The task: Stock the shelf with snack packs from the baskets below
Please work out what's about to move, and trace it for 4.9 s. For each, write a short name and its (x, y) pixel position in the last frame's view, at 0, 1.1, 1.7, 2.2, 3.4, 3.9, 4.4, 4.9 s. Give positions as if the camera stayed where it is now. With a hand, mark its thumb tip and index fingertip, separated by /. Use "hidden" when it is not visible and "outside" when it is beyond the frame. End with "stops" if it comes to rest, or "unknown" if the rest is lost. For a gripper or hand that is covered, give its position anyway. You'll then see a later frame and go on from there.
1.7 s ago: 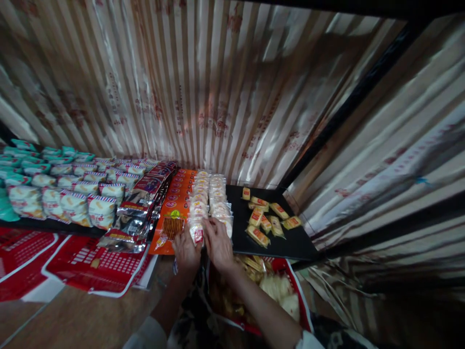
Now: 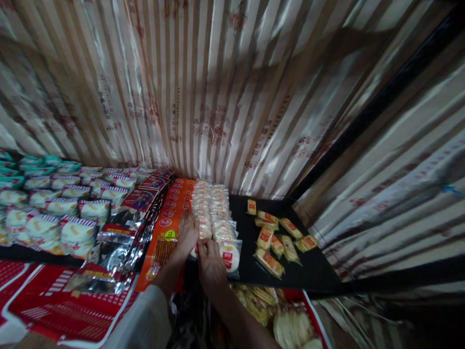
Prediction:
round white rice cracker pack: (196, 249) hidden (202, 248) (204, 243) (199, 239) stops
round white rice cracker pack: hidden hidden hidden hidden outside outside (225, 320) (204, 267)
left hand: (196, 219)/(191, 210) (196, 208)/(193, 203) (199, 254)/(199, 241) (200, 243)/(201, 230) outside outside/(253, 326) (222, 324)/(209, 315) (203, 309)/(205, 286)
right hand: (204, 253)/(197, 239) (202, 246)/(196, 235) (216, 277)/(209, 262) (242, 306)/(232, 294) outside outside (237, 342)/(234, 318) (216, 272)/(214, 264)

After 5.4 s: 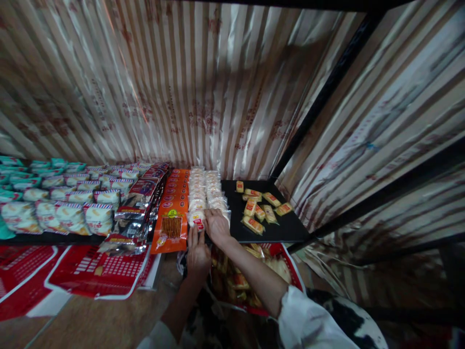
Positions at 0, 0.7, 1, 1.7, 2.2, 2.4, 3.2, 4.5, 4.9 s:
round white rice cracker pack: hidden hidden hidden (269, 273) (269, 275) (270, 276) (260, 278) (198, 227) (198, 227)
left hand: (204, 246)/(204, 228) (203, 239)/(203, 228) (203, 240)/(203, 227) (234, 273)/(241, 268) (251, 296)/(257, 288) (254, 297)/(261, 291) (248, 284)/(246, 267) (203, 249)/(205, 234) (206, 244)/(207, 231)
right hand: (206, 220)/(204, 214) (216, 228)/(214, 220) (217, 229)/(213, 220) (280, 272)/(277, 262) (285, 287)/(280, 273) (287, 285)/(281, 280) (277, 274)/(269, 272) (202, 219)/(199, 219) (208, 223)/(202, 215)

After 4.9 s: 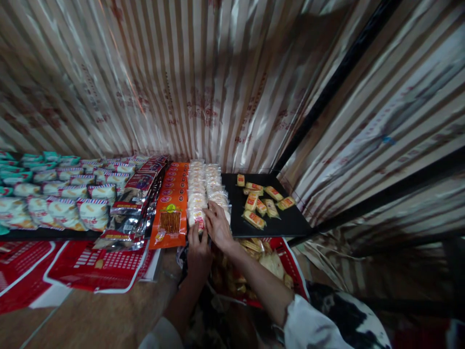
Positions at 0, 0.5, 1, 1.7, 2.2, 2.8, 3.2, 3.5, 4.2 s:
round white rice cracker pack: hidden hidden hidden (269, 267) (271, 271) (257, 282) (235, 271) (216, 250) (199, 226)
left hand: (206, 240)/(207, 226) (205, 238)/(208, 227) (204, 236)/(208, 225) (240, 280)/(248, 272) (251, 294)/(258, 287) (245, 280)/(245, 260) (226, 271)/(225, 263) (209, 257)/(205, 248) (202, 245)/(204, 231)
right hand: (208, 218)/(202, 210) (219, 226)/(212, 219) (219, 227)/(212, 217) (275, 270)/(274, 257) (283, 276)/(278, 274) (269, 272)/(266, 275) (246, 261)/(243, 260) (223, 244)/(220, 239) (205, 220)/(203, 210)

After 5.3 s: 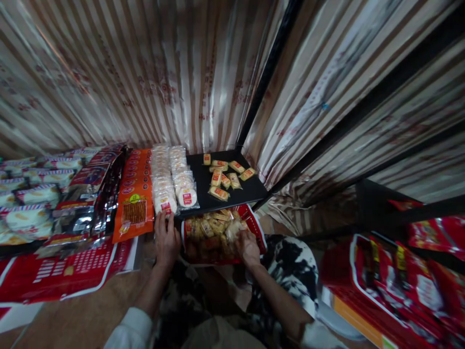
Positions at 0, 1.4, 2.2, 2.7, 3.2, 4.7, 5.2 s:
round white rice cracker pack: (235, 232) (202, 225) (190, 202) (188, 198) stops
round white rice cracker pack: hidden hidden hidden hidden hidden (227, 234) (210, 234)
left hand: (174, 228)/(173, 213) (195, 230)/(194, 224) (190, 222)/(190, 209) (191, 219)/(191, 206) (199, 227)/(203, 219) (212, 249)/(211, 239) (207, 242)/(198, 241)
right hand: (238, 240)/(237, 236) (210, 219)/(209, 211) (195, 197)/(197, 185) (193, 196)/(197, 185) (213, 214)/(212, 208) unknown

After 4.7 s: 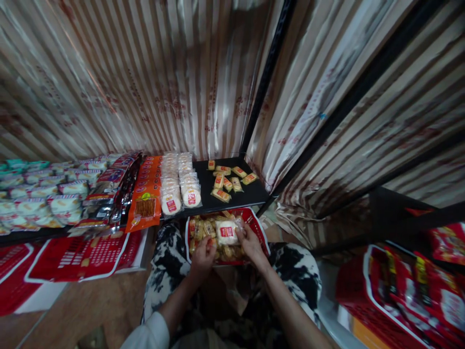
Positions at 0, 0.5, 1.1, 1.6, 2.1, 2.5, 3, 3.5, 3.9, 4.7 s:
round white rice cracker pack: (227, 232) (209, 228) (194, 201) stops
left hand: (212, 244)/(211, 236) (206, 234)/(198, 235) (182, 224)/(182, 215) (177, 213)/(178, 205) (176, 213)/(180, 203) (176, 215)/(181, 205) (174, 215)/(180, 206) (173, 205)/(164, 194) (175, 203)/(166, 191) (178, 202)/(164, 191)

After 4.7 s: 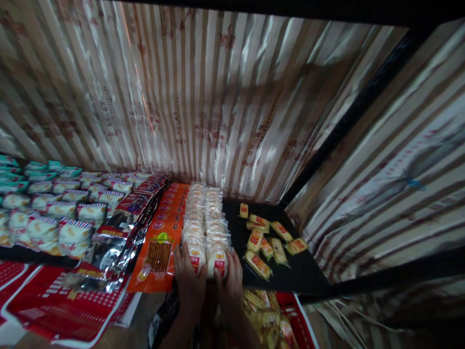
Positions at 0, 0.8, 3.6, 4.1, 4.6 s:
left hand: (198, 263)/(184, 242) (193, 246)/(183, 230) (193, 184)/(194, 183) (192, 190)/(193, 190) (193, 186)/(194, 186)
right hand: (217, 269)/(227, 252) (237, 227)/(232, 222) (204, 183)/(203, 185) (204, 182)/(203, 184) (203, 188)/(203, 188)

